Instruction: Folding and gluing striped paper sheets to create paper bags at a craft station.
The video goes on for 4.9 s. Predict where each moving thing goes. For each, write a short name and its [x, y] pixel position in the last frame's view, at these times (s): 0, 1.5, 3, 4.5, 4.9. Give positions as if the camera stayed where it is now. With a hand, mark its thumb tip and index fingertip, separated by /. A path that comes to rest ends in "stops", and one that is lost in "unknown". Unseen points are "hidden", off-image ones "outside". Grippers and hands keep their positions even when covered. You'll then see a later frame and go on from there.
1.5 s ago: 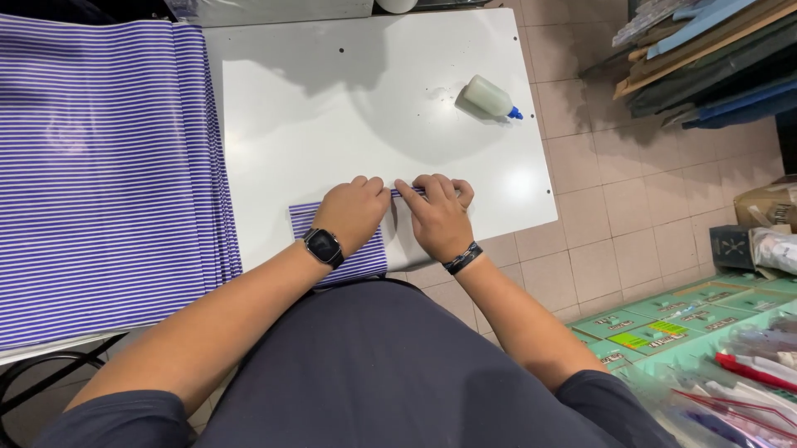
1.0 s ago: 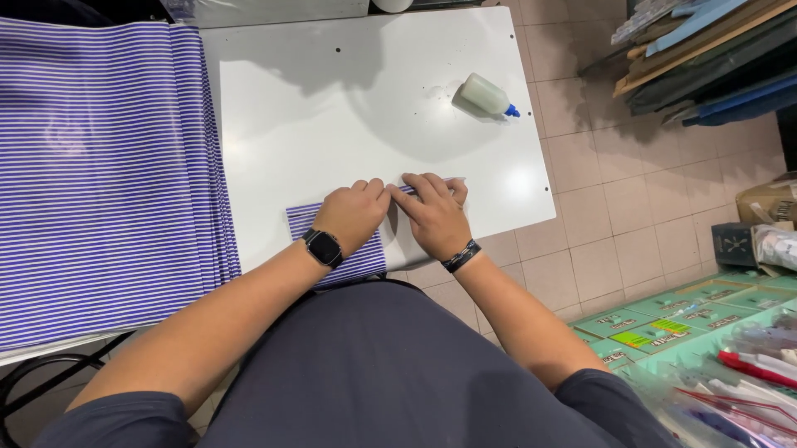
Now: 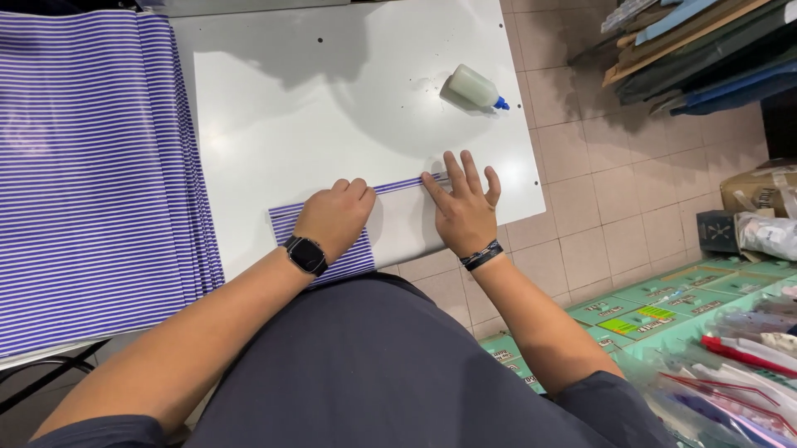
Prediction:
left hand: [357, 207]/[361, 202] [365, 191]/[358, 194] [366, 206]/[374, 195] [350, 204]/[354, 202] [344, 211]/[344, 211]
right hand: [449, 190]/[424, 178] [440, 203]/[432, 178] [415, 195]/[385, 184] [399, 214]/[393, 183] [399, 215]/[390, 181]

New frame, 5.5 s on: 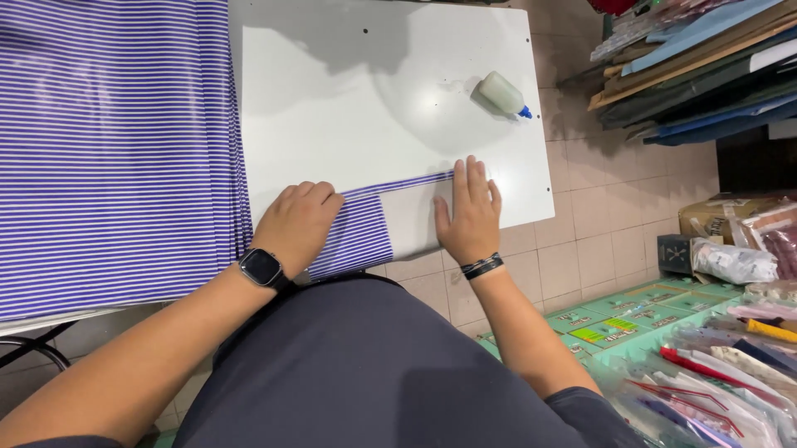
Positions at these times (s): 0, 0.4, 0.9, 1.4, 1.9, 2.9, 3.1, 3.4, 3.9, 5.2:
purple striped paper bag: [384, 228] [386, 226] [387, 227] [387, 226] [386, 221] [408, 230] [409, 230] [405, 232] [401, 237] [377, 239]
left hand: [333, 210]/[337, 207] [379, 211]/[389, 193] [387, 218]/[398, 196] [389, 217]/[401, 194] [381, 210]/[399, 193] [400, 213]/[416, 183] [398, 211]/[409, 184] [381, 218]/[376, 195] [326, 222]/[313, 198] [311, 223]/[305, 215]
right hand: [434, 197]/[454, 164] [403, 204]/[429, 176] [406, 202]/[428, 172] [405, 205]/[424, 171] [416, 204]/[447, 170] [451, 210]/[456, 175] [456, 209]/[460, 174] [456, 207]/[461, 172] [453, 201]/[462, 172] [432, 200]/[420, 176]

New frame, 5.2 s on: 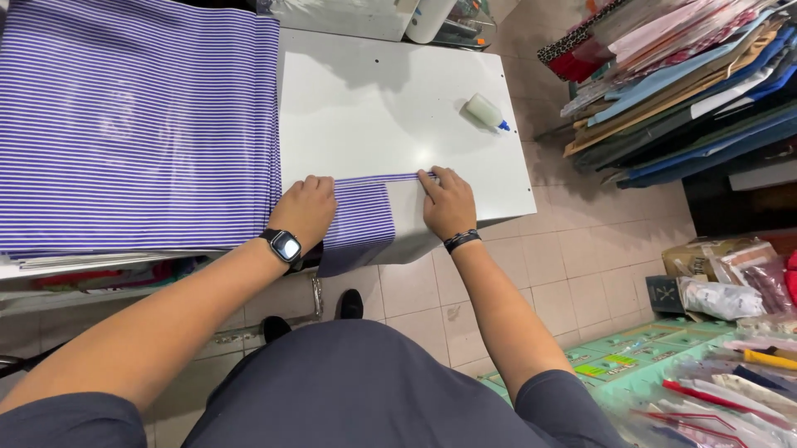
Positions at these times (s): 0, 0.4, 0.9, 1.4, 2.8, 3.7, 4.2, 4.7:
purple striped paper bag: [385, 224] [383, 227] [375, 234] [369, 265] [418, 306] [387, 316] [412, 348] [441, 314]
left hand: [329, 205]/[323, 199] [326, 207]/[309, 197] [331, 228]/[334, 194] [364, 247]/[359, 240] [403, 311]/[397, 314] [339, 340]/[336, 310] [373, 358]/[373, 354] [404, 285]/[394, 286]
right hand: [431, 192]/[421, 172] [453, 195]/[455, 171] [394, 205]/[401, 181] [393, 239]/[391, 235] [432, 302]/[437, 301] [431, 334]/[429, 331] [454, 363]/[452, 359] [488, 286]/[486, 282]

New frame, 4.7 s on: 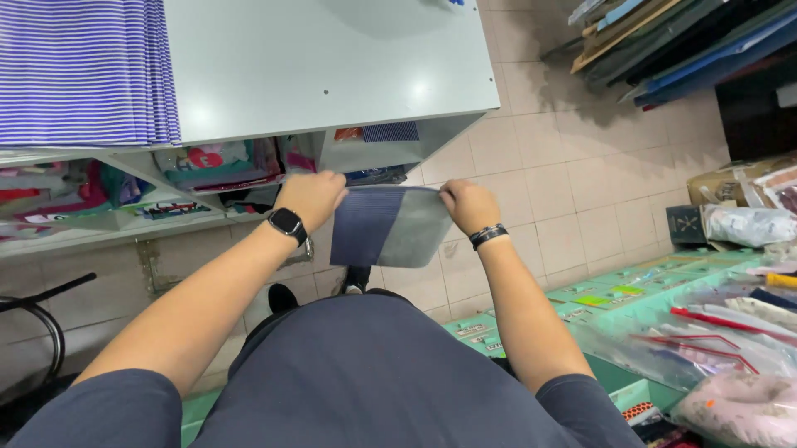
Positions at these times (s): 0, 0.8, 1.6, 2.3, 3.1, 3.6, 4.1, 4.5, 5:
purple striped paper bag: [390, 225] [391, 160] [376, 165] [363, 178] hidden hidden hidden hidden hidden
purple striped paper bag: [62, 62] [62, 62] [62, 62] [62, 62] [62, 62] [62, 62] outside outside outside
left hand: [342, 192]/[332, 195] [352, 205]/[348, 203] [359, 237]/[339, 219] [357, 235]/[356, 231] [247, 220]/[274, 190] [142, 145]/[96, 76] [119, 131]/[123, 129] [103, 122]/[100, 130] [57, 123]/[63, 114]
right hand: [444, 194]/[444, 191] [446, 207]/[451, 204] [393, 168]/[391, 167] [389, 165]/[391, 165] [284, 225]/[289, 222] [153, 125]/[158, 116] [136, 105]/[156, 110] [122, 93]/[149, 122] [139, 78]/[152, 108]

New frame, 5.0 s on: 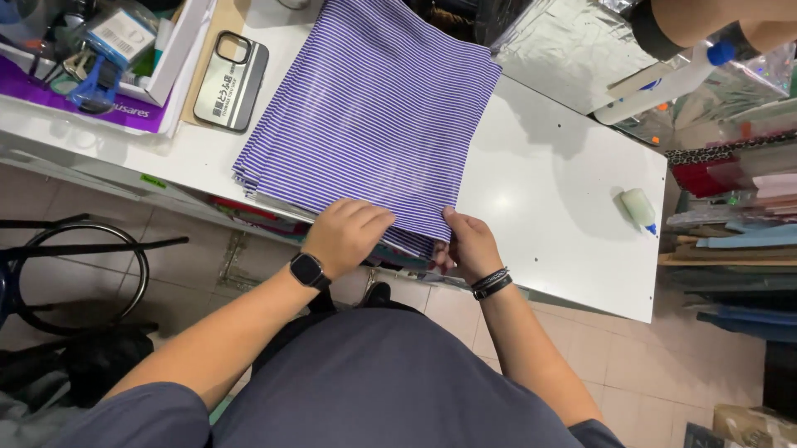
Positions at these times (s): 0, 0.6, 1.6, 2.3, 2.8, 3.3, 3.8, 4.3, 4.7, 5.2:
purple striped paper bag: [371, 118] [395, 138] [501, 154] [537, 172] [531, 190] stops
glue bottle with blue nozzle: [639, 209] [639, 209] [639, 209] [639, 209] [633, 208] [661, 164] [637, 152] [636, 153] [632, 165] [639, 192]
left hand: [386, 225]/[391, 219] [387, 245]/[392, 234] [502, 288]/[490, 286] [569, 262]/[582, 243] [597, 235]/[602, 215] [612, 198]/[613, 170] [616, 199]/[608, 166] [610, 199]/[606, 164] [608, 195]/[606, 162] [603, 194]/[606, 160]
right hand: [446, 212]/[434, 228] [466, 209]/[457, 216] [520, 267]/[509, 254] [567, 274]/[569, 260] [639, 221]/[660, 206] [669, 159]/[672, 159] [640, 143]/[638, 142] [638, 143]/[635, 145] [634, 156]/[627, 161] [641, 184]/[629, 192]

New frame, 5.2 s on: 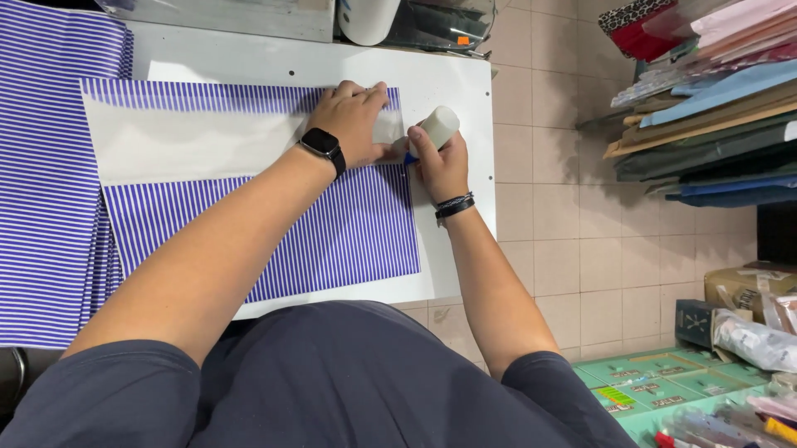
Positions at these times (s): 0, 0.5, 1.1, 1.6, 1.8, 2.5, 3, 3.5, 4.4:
purple striped paper bag: [255, 189] [255, 189] [255, 189] [255, 189] [253, 198] [161, 228] [146, 352] [225, 369] [303, 287]
glue bottle with blue nozzle: [433, 132] [436, 180] [441, 232] [464, 237] [469, 217] [464, 191] stops
left hand: [391, 148]/[384, 98] [390, 143]/[382, 104] [389, 144]/[383, 103] [373, 135]/[368, 94] [344, 136]/[331, 71] [73, 127]/[100, 121] [17, 316]/[43, 303] [119, 348]/[124, 334] [188, 271]/[191, 240]
right hand: [413, 127]/[413, 140] [416, 179]/[417, 187] [421, 233]/[423, 238] [473, 221]/[447, 240] [456, 202]/[470, 230] [414, 208]/[431, 189] [335, 277]/[339, 262] [374, 307]/[376, 301] [393, 244]/[403, 213]

